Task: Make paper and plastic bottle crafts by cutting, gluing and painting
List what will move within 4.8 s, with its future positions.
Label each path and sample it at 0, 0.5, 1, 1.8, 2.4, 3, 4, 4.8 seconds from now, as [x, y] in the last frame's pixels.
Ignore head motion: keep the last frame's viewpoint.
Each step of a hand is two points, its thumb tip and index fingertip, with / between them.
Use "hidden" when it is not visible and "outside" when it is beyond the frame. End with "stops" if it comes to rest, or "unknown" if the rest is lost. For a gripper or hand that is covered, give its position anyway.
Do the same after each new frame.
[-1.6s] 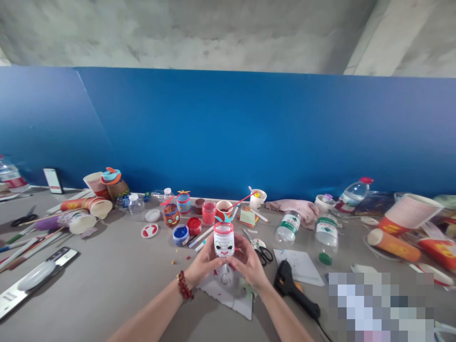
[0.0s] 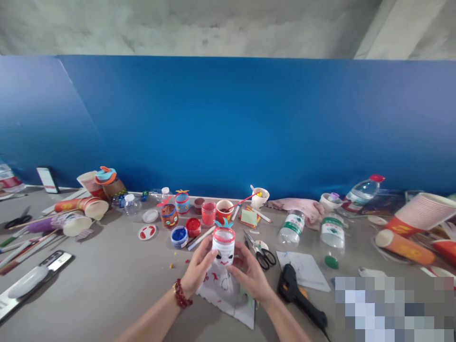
white bottle cup with a painted face and red rim: [223, 246] [223, 247] [220, 245] [214, 241] [213, 242] [216, 245] [212, 239] [211, 237]
black hot glue gun: [295, 291] [295, 291] [295, 286] [321, 282] [247, 252] [243, 252] [241, 267] [237, 269]
left hand: [216, 250]/[219, 234] [217, 254]/[217, 232] [213, 248]/[216, 231] [208, 247]/[211, 227] [210, 247]/[211, 226] [221, 258]/[216, 229] [210, 244]/[206, 224] [210, 243]/[207, 221]
right hand: [229, 266]/[230, 243] [230, 265]/[229, 243] [297, 287]/[295, 274] [320, 290]/[316, 279] [234, 263]/[241, 255] [229, 261]/[238, 252] [233, 276]/[232, 277] [232, 274]/[233, 279]

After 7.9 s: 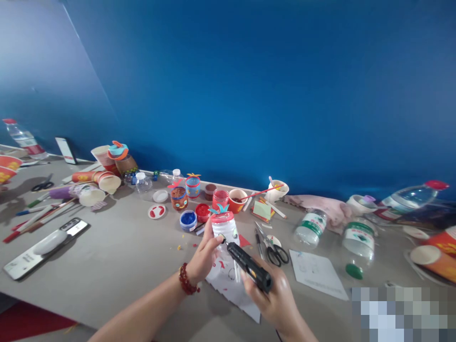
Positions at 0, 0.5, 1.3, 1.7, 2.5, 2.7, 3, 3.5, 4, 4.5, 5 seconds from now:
white bottle cup with a painted face and red rim: [224, 228] [224, 228] [224, 228] [224, 227] [224, 227] [224, 227] [224, 228] [229, 237] stops
black hot glue gun: [249, 266] [249, 266] [249, 266] [257, 264] [251, 264] [249, 265] [260, 263] [265, 254] stops
left hand: [221, 235]/[217, 211] [222, 234]/[217, 211] [222, 235]/[217, 211] [221, 234]/[216, 211] [223, 235]/[218, 211] [223, 235]/[219, 211] [221, 235]/[217, 212] [227, 239]/[223, 216] [228, 244]/[223, 217] [226, 242]/[223, 218] [226, 242]/[226, 220]
right hand: [246, 272]/[246, 279] [247, 272]/[246, 278] [246, 272]/[246, 279] [247, 267]/[246, 273] [243, 272]/[243, 274] [243, 274]/[242, 273] [247, 268]/[247, 271] [249, 255]/[247, 261] stops

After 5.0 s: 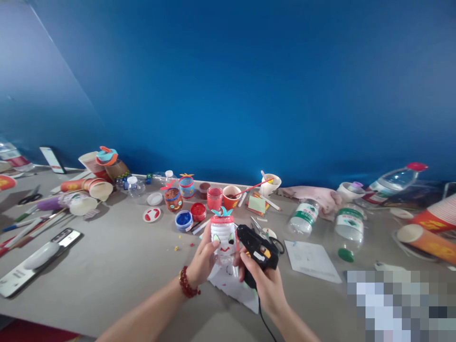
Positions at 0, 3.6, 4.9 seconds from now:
white bottle cup with a painted face and red rim: [223, 234] [223, 237] [159, 220]
black hot glue gun: [257, 247] hidden [271, 244]
left hand: [220, 239]/[220, 218] [224, 253]/[218, 215] [164, 228]/[157, 211]

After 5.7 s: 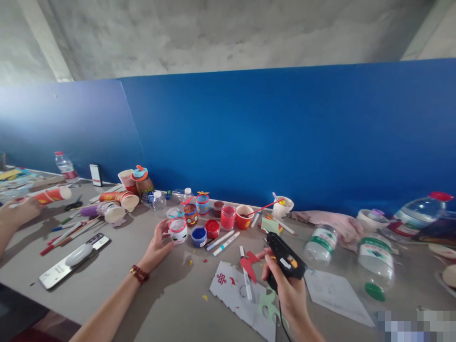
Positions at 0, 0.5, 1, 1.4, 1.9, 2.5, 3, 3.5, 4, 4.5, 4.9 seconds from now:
black hot glue gun: [285, 257] [283, 253] [286, 263] [293, 256] [337, 305] [332, 300] stops
red paper cutout: [249, 264] [249, 264] [249, 264] [249, 264] [249, 264] [247, 263] [249, 249] [256, 237] stops
white marker with a black band: [246, 273] [246, 273] [246, 273] [246, 273] [246, 273] [246, 273] [246, 273] [233, 250] [233, 237] [220, 245] [220, 246]
white marker with a blue band: [227, 243] [227, 243] [227, 243] [227, 243] [227, 243] [227, 243] [227, 243] [227, 243] [227, 243] [217, 249] [216, 249]
white marker with a lilac cap: [220, 240] [220, 240] [220, 240] [220, 240] [220, 240] [220, 240] [220, 240] [220, 240] [220, 240] [213, 245] [214, 248]
left hand: [175, 239]/[169, 220] [197, 251]/[199, 252] [273, 292]/[269, 275] [267, 302]/[270, 289] [229, 292]/[235, 299] [213, 265]/[213, 269] [220, 280]/[226, 283] [225, 290]/[233, 292] [214, 267]/[222, 256] [207, 259]/[213, 253] [207, 257]/[213, 249]
right hand: [267, 256]/[265, 253] [269, 255]/[264, 256] [275, 262]/[265, 264] [281, 260]/[277, 264] [359, 330]/[340, 304] [254, 274]/[249, 263] [256, 257]/[252, 252] [235, 280]/[233, 277] [235, 260]/[232, 256] [229, 243]/[221, 241] [226, 242]/[224, 244]

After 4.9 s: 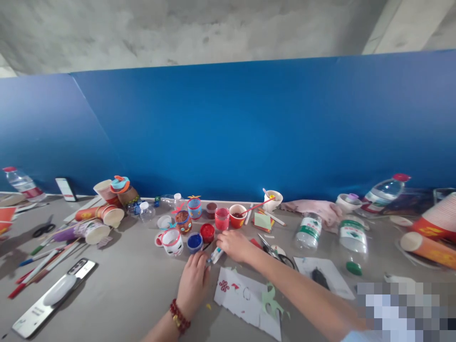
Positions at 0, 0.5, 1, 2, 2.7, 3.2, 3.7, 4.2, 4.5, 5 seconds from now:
white bottle cup with a painted face and red rim: [172, 242] [172, 242] [172, 242] [172, 242] [172, 242] [172, 242] [172, 242] [168, 239] [215, 247] [225, 250]
white marker with a black band: [218, 255] [222, 261] [232, 252] [232, 252] [232, 252] [232, 252] [232, 252] [232, 252] [232, 252] hidden
white marker with a blue band: [214, 255] [219, 258] [229, 251] [229, 251] [229, 251] [229, 251] [229, 251] [229, 251] [229, 251] hidden
white marker with a lilac cap: [212, 253] [214, 256] [209, 256] [300, 195] [271, 193] [272, 192] [276, 189] [310, 180] [259, 231] [232, 244]
left hand: [206, 266]/[211, 256] [207, 262]/[211, 262] [205, 261]/[208, 260] [233, 272]/[235, 276] [225, 274]/[228, 279] [224, 274]/[227, 279] [177, 249]/[169, 242] [174, 242]/[155, 227] [218, 259]/[209, 235] [230, 259]/[219, 235]
right hand: [223, 246]/[221, 248] [224, 245]/[223, 248] [217, 253]/[219, 254] [295, 191]/[294, 197] [275, 202]/[274, 203] [270, 191]/[273, 191] [274, 187]/[278, 191] [316, 176]/[316, 182] [268, 228]/[265, 228] [268, 216]/[262, 217]

